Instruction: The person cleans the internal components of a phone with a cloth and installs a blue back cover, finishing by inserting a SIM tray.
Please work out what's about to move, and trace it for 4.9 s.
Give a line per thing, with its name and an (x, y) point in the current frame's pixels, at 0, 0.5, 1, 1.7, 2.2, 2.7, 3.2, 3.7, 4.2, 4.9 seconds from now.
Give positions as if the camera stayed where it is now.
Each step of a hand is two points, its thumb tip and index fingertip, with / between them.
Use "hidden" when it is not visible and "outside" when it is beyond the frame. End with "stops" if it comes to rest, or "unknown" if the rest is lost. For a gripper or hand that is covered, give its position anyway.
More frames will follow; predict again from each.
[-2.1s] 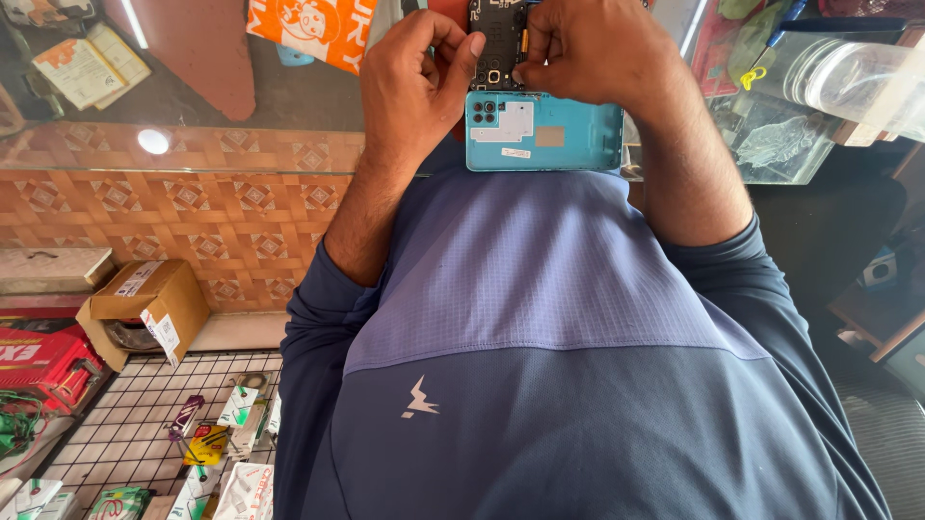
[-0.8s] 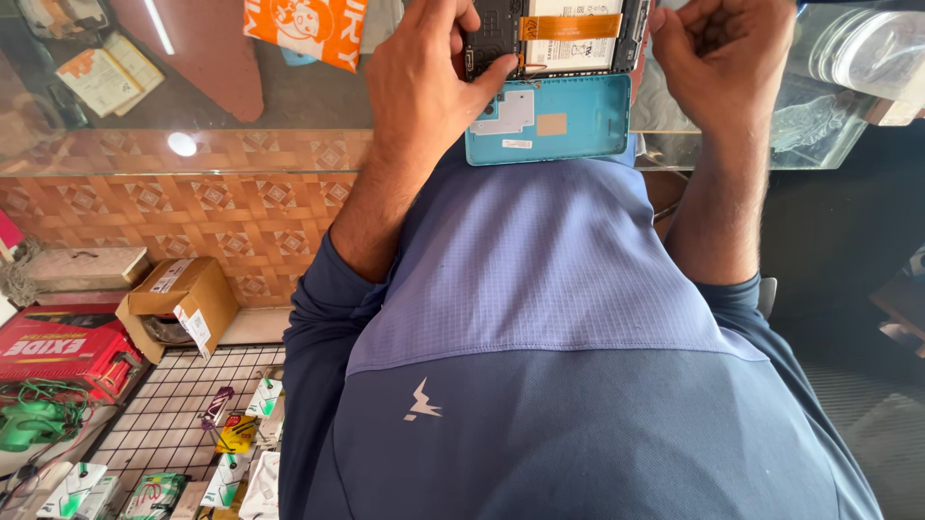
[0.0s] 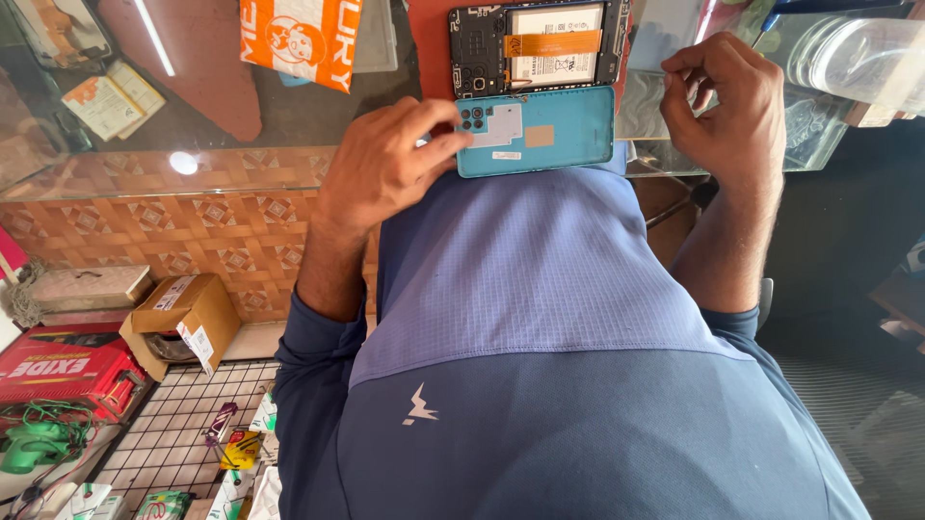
blue phone back cover: (536, 131) (541, 52) (538, 44) (537, 47) (536, 49) (536, 47) (537, 38) (545, 47) (545, 42) (521, 27)
left hand: (457, 157)/(462, 137) (462, 66)/(444, 39) (468, 110)/(465, 38) (468, 103)/(462, 41) (465, 108)/(458, 49) (466, 106)/(460, 49) (480, 86)/(473, 22) (509, 56)/(517, 20) (523, 56)/(529, 27) (523, 38)/(527, 13)
right hand: (676, 76)/(675, 75) (577, 117)/(582, 45) (569, 95)/(566, 41) (571, 94)/(566, 41) (574, 95)/(568, 44) (568, 98)/(565, 43) (583, 76)/(573, 22) (580, 67)/(592, 36) (584, 55)/(597, 39) (578, 43)/(553, 35)

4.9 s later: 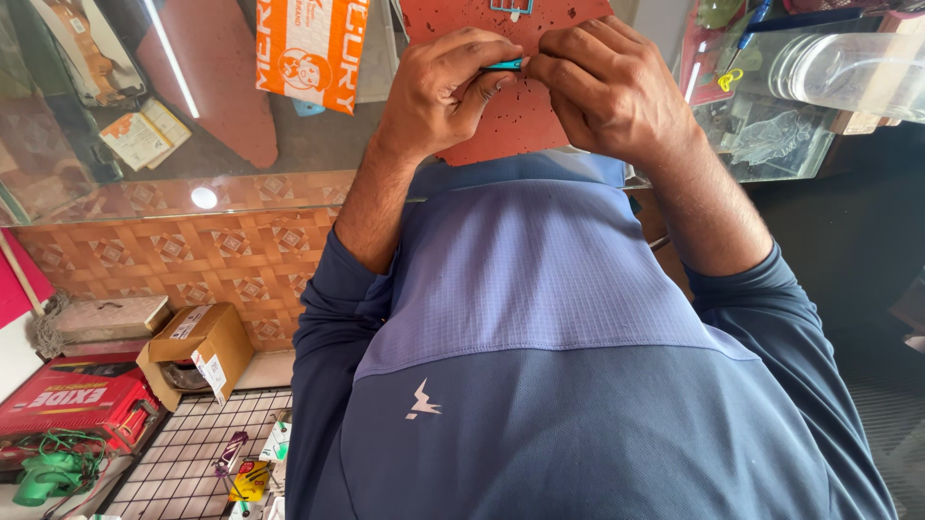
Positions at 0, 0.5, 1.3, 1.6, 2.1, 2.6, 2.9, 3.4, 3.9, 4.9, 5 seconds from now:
left hand: (512, 73)/(514, 51) (478, 69)/(481, 44) stops

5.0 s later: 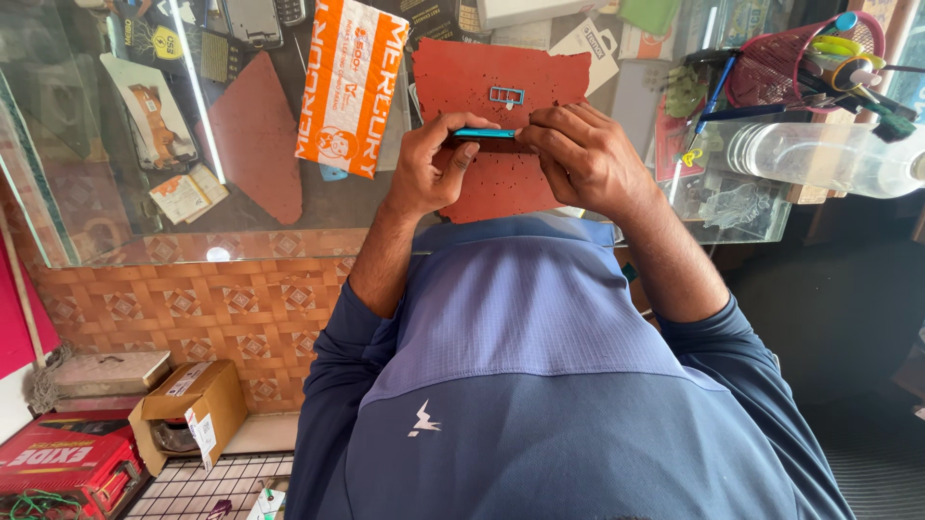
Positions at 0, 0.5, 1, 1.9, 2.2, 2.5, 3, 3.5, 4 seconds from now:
left hand: (481, 144)/(483, 124) (481, 145)/(483, 125) (481, 147)/(484, 129) (482, 148)/(483, 128) (482, 149)/(485, 127) (483, 148)/(485, 128) (483, 149)/(485, 129) (480, 144)/(481, 121) (479, 135)/(479, 105)

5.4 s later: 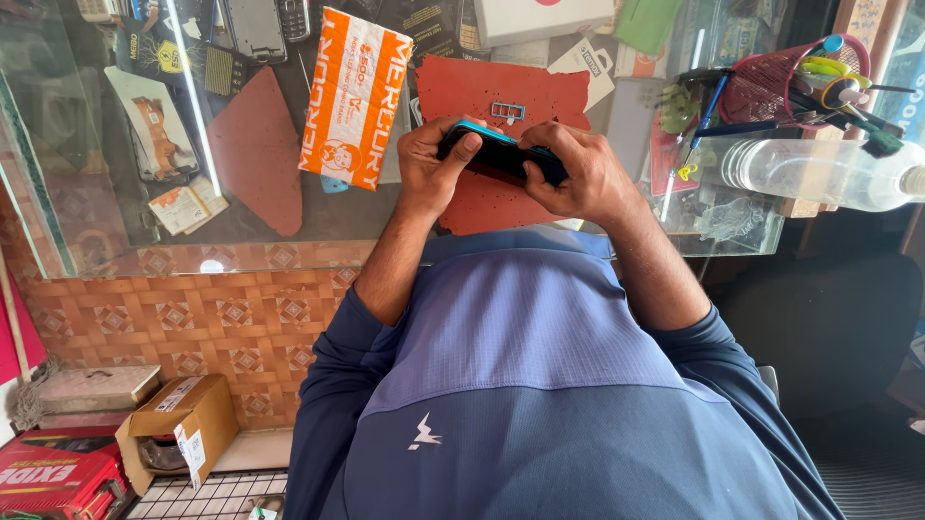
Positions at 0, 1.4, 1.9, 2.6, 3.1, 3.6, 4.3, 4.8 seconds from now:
black smartphone: (503, 159) (502, 158) (503, 159) (503, 158) (503, 159) (502, 157) (527, 157) (531, 160)
blue phone back cover: (503, 139) (503, 140) (504, 140) (505, 140) (505, 141) (503, 139) (527, 152) (540, 156)
left hand: (478, 138)/(480, 127) (477, 140)/(479, 130) (478, 140)/(480, 130) (478, 140)/(480, 130) (479, 140)/(480, 130) (479, 140)/(481, 129) (499, 164)/(494, 141) (535, 162)/(528, 151)
right hand: (531, 167)/(530, 142) (531, 168)/(528, 145) (531, 167)/(528, 145) (532, 168)/(528, 144) (531, 168)/(527, 146) (531, 168)/(529, 143) (570, 164)/(573, 149) (556, 168)/(564, 152)

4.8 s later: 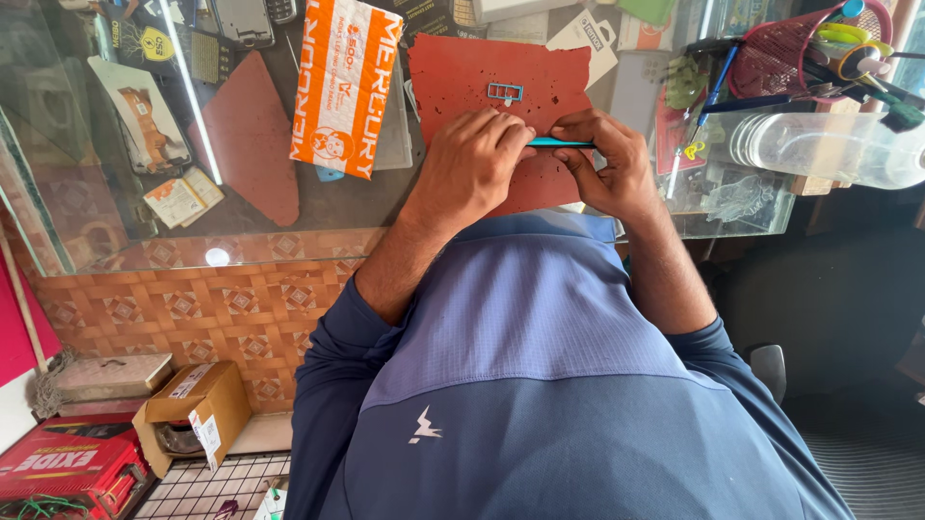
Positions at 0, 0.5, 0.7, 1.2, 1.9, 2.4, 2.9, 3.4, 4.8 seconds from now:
black smartphone: (529, 144) (533, 144) (534, 146) (541, 143) (547, 153) (562, 158) (543, 146) (536, 138) (536, 136)
blue phone back cover: (538, 140) (539, 139) (540, 142) (546, 137) (551, 147) (564, 153) (546, 139) (536, 133) (538, 131)
left hand: (532, 147)/(525, 136) (533, 145)/(524, 136) (534, 146)/(527, 137) (534, 145)/(535, 129) (551, 178)/(548, 134) (556, 171)/(570, 138) (529, 153)/(535, 129) (512, 152)/(507, 120) (524, 151)/(523, 122)
right hand: (555, 152)/(563, 136) (574, 151)/(582, 129) (579, 150)/(587, 135) (575, 152)/(581, 128) (576, 158)/(598, 133) (578, 161)/(592, 142) (563, 173)/(578, 119) (556, 151)/(565, 124) (570, 142)/(581, 126)

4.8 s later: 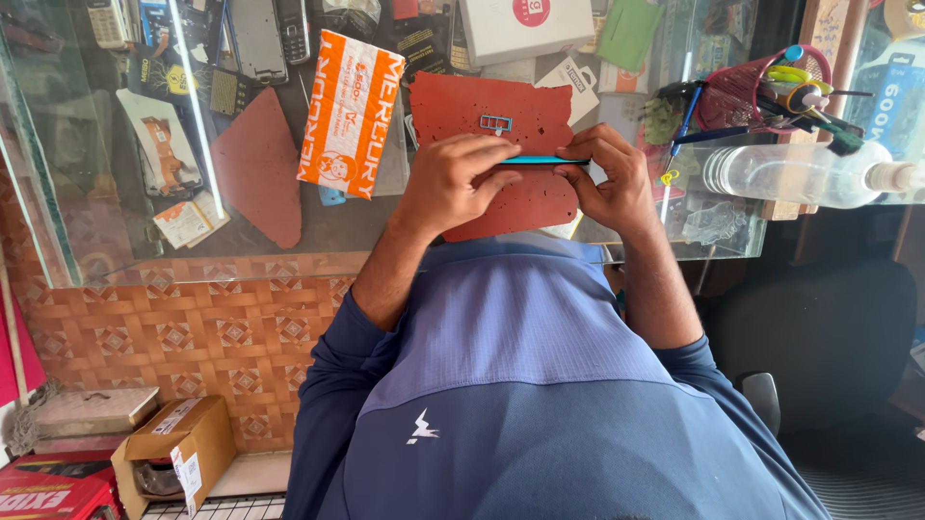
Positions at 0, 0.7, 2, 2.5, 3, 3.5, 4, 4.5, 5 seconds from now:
black smartphone: (526, 163) (537, 163) (495, 155) (499, 157) (597, 135) (589, 144) (569, 154) stops
blue phone back cover: (528, 159) (542, 157) (502, 137) (501, 137) (566, 133) (562, 145) (536, 160) stops
blue SIM tray: (496, 123) (496, 123) (496, 123) (496, 123) (506, 125) (501, 115) (512, 119) (517, 116) (522, 110)
left hand: (515, 176)/(514, 150) (536, 171)/(538, 149) (474, 153)/(480, 128) (474, 143)/(471, 117) (499, 130)/(502, 119) (488, 111)/(491, 93) (500, 124)/(501, 102) (505, 126)/(505, 104) (508, 129)/(508, 111)
right hand: (557, 169)/(566, 154) (567, 175)/(580, 145) (524, 182)/(532, 155) (525, 189)/(538, 166) (596, 158)/(592, 126) (593, 169)/(580, 131) (570, 181)/(562, 138) stops

